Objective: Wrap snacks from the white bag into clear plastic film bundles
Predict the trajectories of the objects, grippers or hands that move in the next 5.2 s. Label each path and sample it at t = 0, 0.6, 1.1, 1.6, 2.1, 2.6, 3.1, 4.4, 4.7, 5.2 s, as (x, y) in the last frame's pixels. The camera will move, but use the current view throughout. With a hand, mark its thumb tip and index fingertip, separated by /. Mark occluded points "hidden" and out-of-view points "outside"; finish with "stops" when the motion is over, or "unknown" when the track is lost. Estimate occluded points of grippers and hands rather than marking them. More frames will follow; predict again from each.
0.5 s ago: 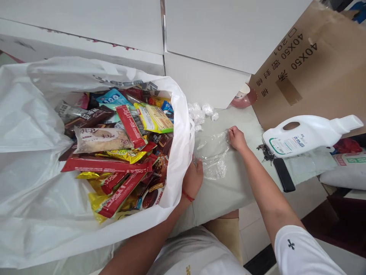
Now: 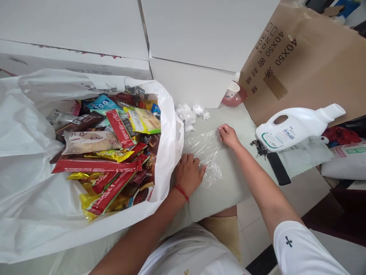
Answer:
clear plastic film sheet: (204, 157) (203, 158) (206, 166) (210, 169) (211, 175) stops
bunch of red and yellow snack packets: hidden hidden hidden hidden hidden hidden hidden (214, 158) (211, 160) (207, 167)
left hand: (204, 166)/(197, 164) (208, 180)/(197, 157) (207, 186)/(199, 160) (206, 197)/(204, 165) (208, 203)/(204, 165) unknown
right hand: (219, 127)/(220, 130) (212, 154)/(215, 155) (228, 144)/(231, 148) (235, 173)/(236, 172) (254, 161)/(259, 160) (121, 165)/(104, 154) (152, 167)/(129, 163) (207, 168)/(219, 162) (206, 170)/(214, 162) (190, 203)/(193, 192)

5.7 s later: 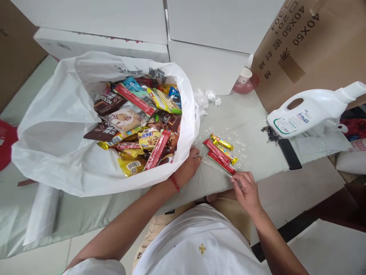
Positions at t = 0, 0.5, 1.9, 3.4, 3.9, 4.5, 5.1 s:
clear plastic film sheet: (223, 153) (229, 147) (218, 143) (228, 153) (229, 152) (232, 163) (234, 167)
bunch of red and yellow snack packets: (221, 154) (225, 152) (218, 147) (227, 154) (228, 154) (231, 165) (233, 166)
right hand: (234, 179)/(231, 180) (244, 155)/(241, 160) (223, 153)/(219, 151) (255, 168)/(255, 156) (266, 170)/(261, 163) (230, 141)/(227, 138) (229, 153)/(223, 154)

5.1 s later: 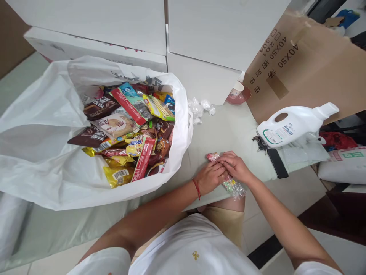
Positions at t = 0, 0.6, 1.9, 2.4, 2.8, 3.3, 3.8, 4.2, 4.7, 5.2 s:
clear plastic film sheet: (226, 176) (229, 179) (220, 171) (221, 173) (220, 172) (222, 174) (221, 168) (221, 167) (221, 167) (217, 166)
bunch of red and yellow snack packets: (225, 175) (227, 177) (220, 171) (221, 173) (220, 172) (222, 174) (221, 168) (221, 167) (221, 167) (217, 166)
left hand: (227, 179)/(228, 175) (225, 179)/(222, 165) (224, 179)/(227, 175) (214, 172)/(226, 169) (218, 174)/(226, 165) (227, 177)/(230, 174) (223, 175)/(229, 174) (222, 182)/(230, 172) (222, 178)/(225, 179) (219, 185)/(220, 181)
right hand: (222, 162)/(216, 163) (239, 197)/(240, 179) (226, 179)/(230, 181) (218, 198)/(220, 181) (223, 192)/(218, 184) (229, 194)/(225, 191) (226, 188)/(223, 188) (221, 179)/(223, 181) (224, 189)/(221, 182) (224, 186)/(217, 182)

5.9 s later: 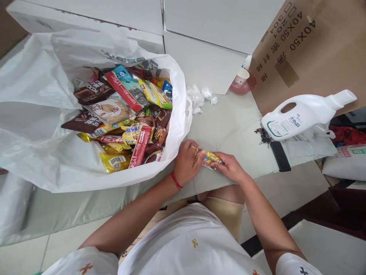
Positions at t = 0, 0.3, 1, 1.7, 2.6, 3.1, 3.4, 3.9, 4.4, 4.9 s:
clear plastic film sheet: (209, 159) (208, 163) (211, 163) (263, 95) hidden hidden hidden hidden hidden hidden
bunch of red and yellow snack packets: (209, 159) (208, 163) (211, 163) (263, 95) hidden hidden hidden hidden hidden hidden
clear plastic film sheet: hidden hidden hidden hidden hidden (212, 107) (206, 150) (215, 140) (203, 153) (216, 153)
small crumpled wad of plastic film: hidden hidden hidden hidden hidden (205, 112) (200, 159) (192, 150) (195, 170) (195, 170)
left hand: (203, 148)/(201, 152) (206, 143)/(200, 154) (207, 141)/(208, 139) (197, 140)/(200, 141) (178, 194)/(185, 196) (180, 186)/(186, 192) (197, 144)/(203, 149) (199, 150)/(195, 139) (200, 150)/(196, 155) (202, 156)/(196, 160)
right hand: (211, 163)/(208, 157) (205, 172)/(205, 158) (218, 169)/(214, 165) (274, 90)/(266, 100) (213, 120)/(211, 120) (215, 107)/(218, 107) (211, 149)/(211, 146) (216, 146)/(221, 144) (211, 159)/(212, 148) (234, 146)/(237, 146)

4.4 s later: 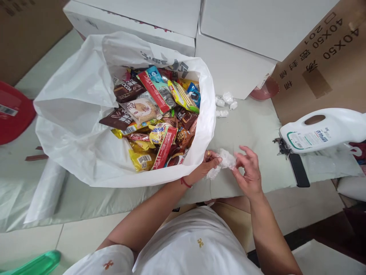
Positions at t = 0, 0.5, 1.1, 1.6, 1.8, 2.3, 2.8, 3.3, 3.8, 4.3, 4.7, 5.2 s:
clear plastic film sheet: (225, 160) (239, 162) (225, 153) (228, 157) (231, 161) (233, 170) (241, 179) (238, 167) (250, 168) (260, 171) (237, 173) (247, 171)
right hand: (233, 166)/(235, 155) (260, 156)/(261, 156) (228, 166)/(231, 159) (243, 168)/(243, 167) (253, 169)/(247, 167) (251, 158)/(251, 158) (276, 175)/(259, 173) (248, 165)/(247, 163) (276, 164)/(275, 165) (282, 183)/(283, 179) (239, 204)/(232, 198) (248, 163)/(244, 163)

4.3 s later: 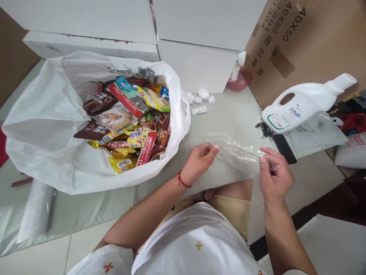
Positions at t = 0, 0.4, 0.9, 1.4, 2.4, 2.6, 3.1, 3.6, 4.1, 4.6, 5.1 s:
clear plastic film sheet: (236, 154) (219, 162) (227, 157) (222, 134) (227, 146) (223, 147) (222, 147) (223, 153) (222, 153) (221, 147) (219, 143)
left hand: (219, 143)/(214, 153) (221, 151)/(214, 151) (230, 156)/(225, 154) (208, 126)/(206, 137) (222, 141)/(215, 131) (217, 143)/(210, 131) (219, 146)/(213, 133) (219, 148)/(217, 136) (220, 150)/(219, 137) (219, 148)/(216, 133) (216, 142)/(210, 131)
right hand: (257, 161)/(259, 159) (225, 190)/(217, 186) (227, 150)/(226, 152) (237, 138)/(236, 141) (239, 141)/(242, 143) (249, 142)/(251, 144) (236, 125)/(241, 127) (207, 124)/(209, 122) (204, 122)/(211, 121) (198, 113)/(200, 114) (237, 165)/(242, 153)

